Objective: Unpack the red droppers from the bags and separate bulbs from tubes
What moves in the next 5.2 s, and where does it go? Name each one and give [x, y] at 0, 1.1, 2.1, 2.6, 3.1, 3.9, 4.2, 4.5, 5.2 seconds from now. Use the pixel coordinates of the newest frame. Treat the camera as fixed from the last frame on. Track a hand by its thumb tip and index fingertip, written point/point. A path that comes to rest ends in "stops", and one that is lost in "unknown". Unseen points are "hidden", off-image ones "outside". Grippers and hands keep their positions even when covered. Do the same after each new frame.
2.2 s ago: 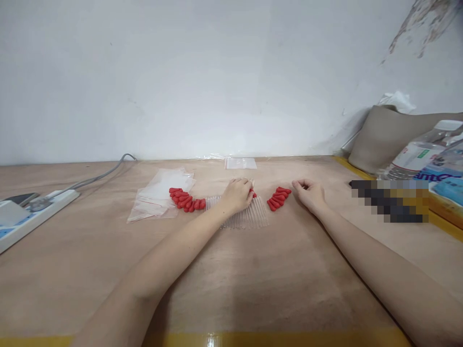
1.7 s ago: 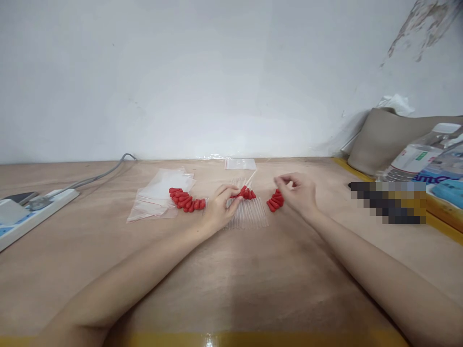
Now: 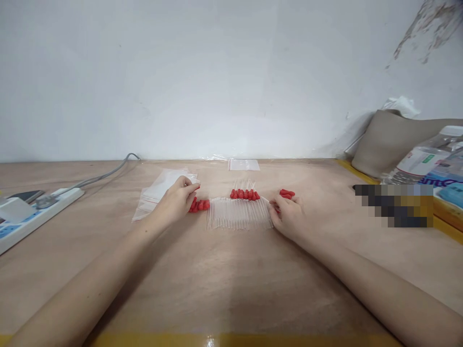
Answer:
red dropper bulb: [233, 195] [233, 195] [233, 217] hidden hidden [185, 180] [177, 185] [177, 188] hidden
clear dropper tube: hidden hidden [249, 216] [243, 223] [244, 227] [265, 202] [264, 208] [264, 214] [264, 215]
left hand: [194, 192]/[201, 189] [235, 203]/[232, 197] [224, 221]/[227, 222] [239, 225]/[242, 220] [237, 226]/[237, 228] [187, 184]/[192, 179] [185, 187]/[181, 185] [185, 189]/[184, 188] [208, 187]/[208, 184]
right hand: [273, 206]/[271, 207] [265, 209]/[270, 213] [256, 222]/[251, 212] [247, 222]/[249, 232] [250, 228]/[249, 229] [273, 206]/[270, 205] [270, 208]/[267, 209] [264, 212]/[265, 212] [262, 210]/[266, 212]

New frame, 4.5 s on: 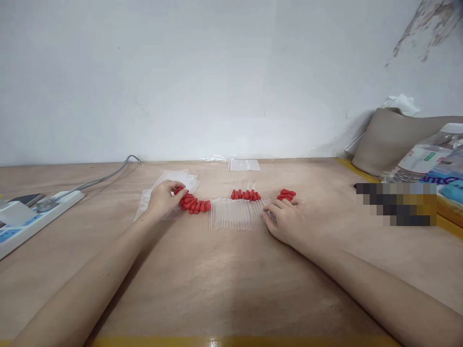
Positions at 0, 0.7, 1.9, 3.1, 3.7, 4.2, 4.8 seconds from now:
red dropper bulb: hidden hidden hidden [248, 216] [303, 176] [287, 186] [290, 191]
clear dropper tube: hidden hidden [244, 217] [241, 216] [226, 199] [253, 206] [263, 217]
left hand: [186, 190]/[185, 189] [209, 187]/[209, 185] [248, 226]/[247, 217] [234, 213]/[233, 220] [216, 207]/[225, 200] [248, 213]/[252, 218] [266, 234]/[260, 222]
right hand: [266, 212]/[266, 212] [264, 210]/[268, 212] [251, 217]/[253, 221] [257, 214]/[250, 219] [301, 179]/[301, 173] [288, 184]/[290, 185] [292, 185]/[291, 188]

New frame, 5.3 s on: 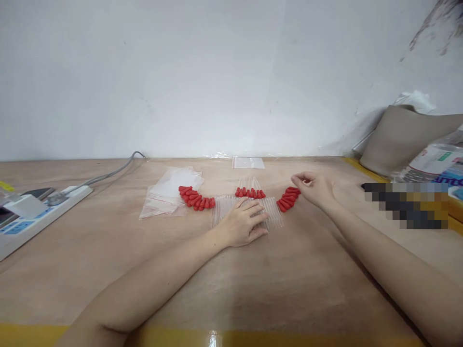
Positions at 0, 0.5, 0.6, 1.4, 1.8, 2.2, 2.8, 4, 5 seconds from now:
red dropper bulb: hidden [248, 193] [249, 193] [252, 214] [255, 214] [253, 217] [280, 184] [296, 188] [297, 188]
clear dropper tube: hidden hidden hidden [243, 213] [243, 213] [243, 215] [235, 198] [261, 211] hidden
left hand: [268, 232]/[270, 217] [233, 227]/[235, 223] [231, 226]/[234, 222] [241, 210]/[247, 211] [239, 213]/[245, 213] [239, 214]/[240, 215] [227, 202]/[232, 200] [260, 233]/[263, 215] [238, 230]/[245, 215]
right hand: [293, 178]/[292, 181] [247, 189]/[257, 191] [248, 190]/[256, 191] [253, 215]/[258, 216] [250, 218]/[247, 215] [249, 217]/[251, 221] [279, 187]/[275, 184] [294, 184]/[296, 185] [264, 189]/[267, 192]

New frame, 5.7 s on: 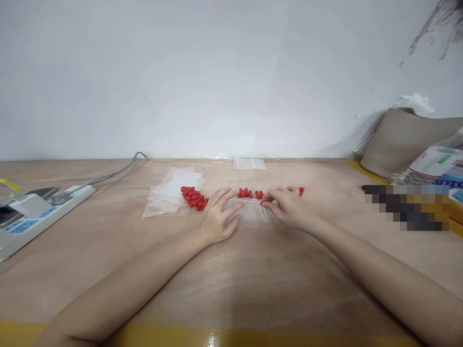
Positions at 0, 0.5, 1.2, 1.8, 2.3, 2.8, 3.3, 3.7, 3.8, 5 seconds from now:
red dropper bulb: [263, 202] [258, 214] [256, 212] [296, 177] [294, 188] [297, 188] stops
clear dropper tube: [251, 200] [249, 213] [249, 212] [259, 198] [270, 208] [273, 216] hidden hidden hidden hidden
red dropper bulb: [261, 195] [261, 195] [261, 195] [261, 195] [261, 195] [261, 195] [262, 194] [268, 185] [269, 183] [261, 215]
clear dropper tube: hidden hidden hidden hidden [258, 184] [258, 184] [258, 184] [260, 177] [261, 176] [253, 213]
left hand: [240, 216]/[246, 204] [246, 213]/[251, 212] [244, 208]/[243, 217] [249, 206]/[260, 195] [280, 225]/[269, 222] [268, 234]/[262, 215] [234, 220]/[233, 215] [267, 262]/[280, 241] [269, 262]/[281, 239] [251, 211]/[250, 215]
right hand: [264, 201]/[264, 204] [255, 215]/[256, 219] [264, 211]/[256, 216] [295, 181]/[296, 179] [294, 188]/[298, 187] [295, 184]/[298, 186] [262, 190]/[267, 194] [266, 186]/[268, 190] [268, 183]/[270, 189] [263, 215]/[262, 218]

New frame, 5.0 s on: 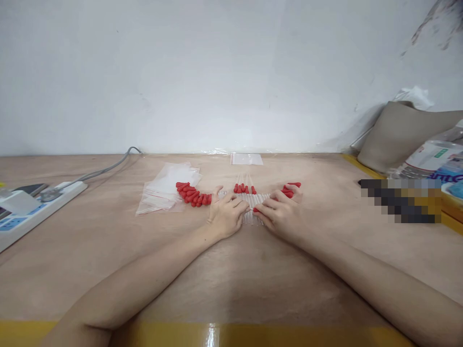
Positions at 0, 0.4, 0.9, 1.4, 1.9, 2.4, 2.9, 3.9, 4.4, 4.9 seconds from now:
red dropper bulb: [256, 210] [278, 188] [293, 178] [294, 185] stops
clear dropper tube: [248, 209] [237, 193] [267, 195] [272, 210] [272, 211] hidden hidden hidden hidden hidden
red dropper bulb: [253, 190] [253, 190] [253, 190] [253, 190] [253, 190] [253, 190] [253, 197] [254, 213] stops
clear dropper tube: hidden hidden hidden [250, 180] [250, 180] [250, 180] [250, 178] [244, 211] stops
left hand: [246, 207]/[246, 211] [230, 198]/[235, 196] [259, 202]/[265, 202] [281, 228]/[274, 215] [242, 228]/[248, 220] [227, 222]/[231, 217] [226, 221]/[232, 210] [242, 211]/[245, 211] [244, 212]/[245, 213] [243, 207]/[238, 217]
right hand: [258, 210]/[258, 214] [281, 191]/[275, 189] [295, 179]/[299, 179] [290, 188]/[293, 188] [293, 184]/[293, 187] [263, 183]/[268, 188] [251, 179]/[258, 185] [251, 214]/[251, 218] [252, 214]/[255, 217] [261, 208]/[252, 214]

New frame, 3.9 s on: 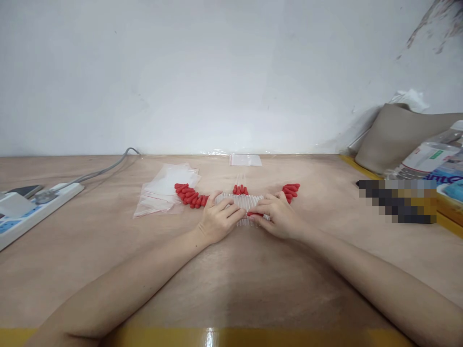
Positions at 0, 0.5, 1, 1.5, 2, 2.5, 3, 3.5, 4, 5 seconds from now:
red dropper bulb: [253, 214] [251, 214] [251, 212] [251, 212] [270, 199] [295, 174] [291, 185] stops
clear dropper tube: [244, 213] [243, 212] [244, 211] [245, 211] [240, 201] [255, 194] [272, 202] [275, 211] [275, 211] hidden
dropper with red bulb: [235, 189] [235, 189] [235, 189] [235, 189] [235, 189] [235, 189] [235, 189] [235, 189] [236, 189] [238, 211]
left hand: [242, 212]/[244, 213] [244, 213]/[244, 214] [242, 208]/[238, 219] [244, 210]/[240, 213] [235, 199]/[231, 215] [246, 202]/[256, 192] [275, 215]/[270, 217] [283, 227]/[278, 213] [238, 186]/[231, 190] [231, 214]/[233, 208]
right hand: [251, 216]/[251, 219] [251, 216]/[254, 219] [260, 209]/[251, 215] [251, 213]/[253, 214] [271, 199]/[266, 205] [296, 177]/[295, 168] [290, 186]/[295, 186] [289, 189]/[292, 188] [294, 174]/[296, 177] [250, 213]/[247, 212]

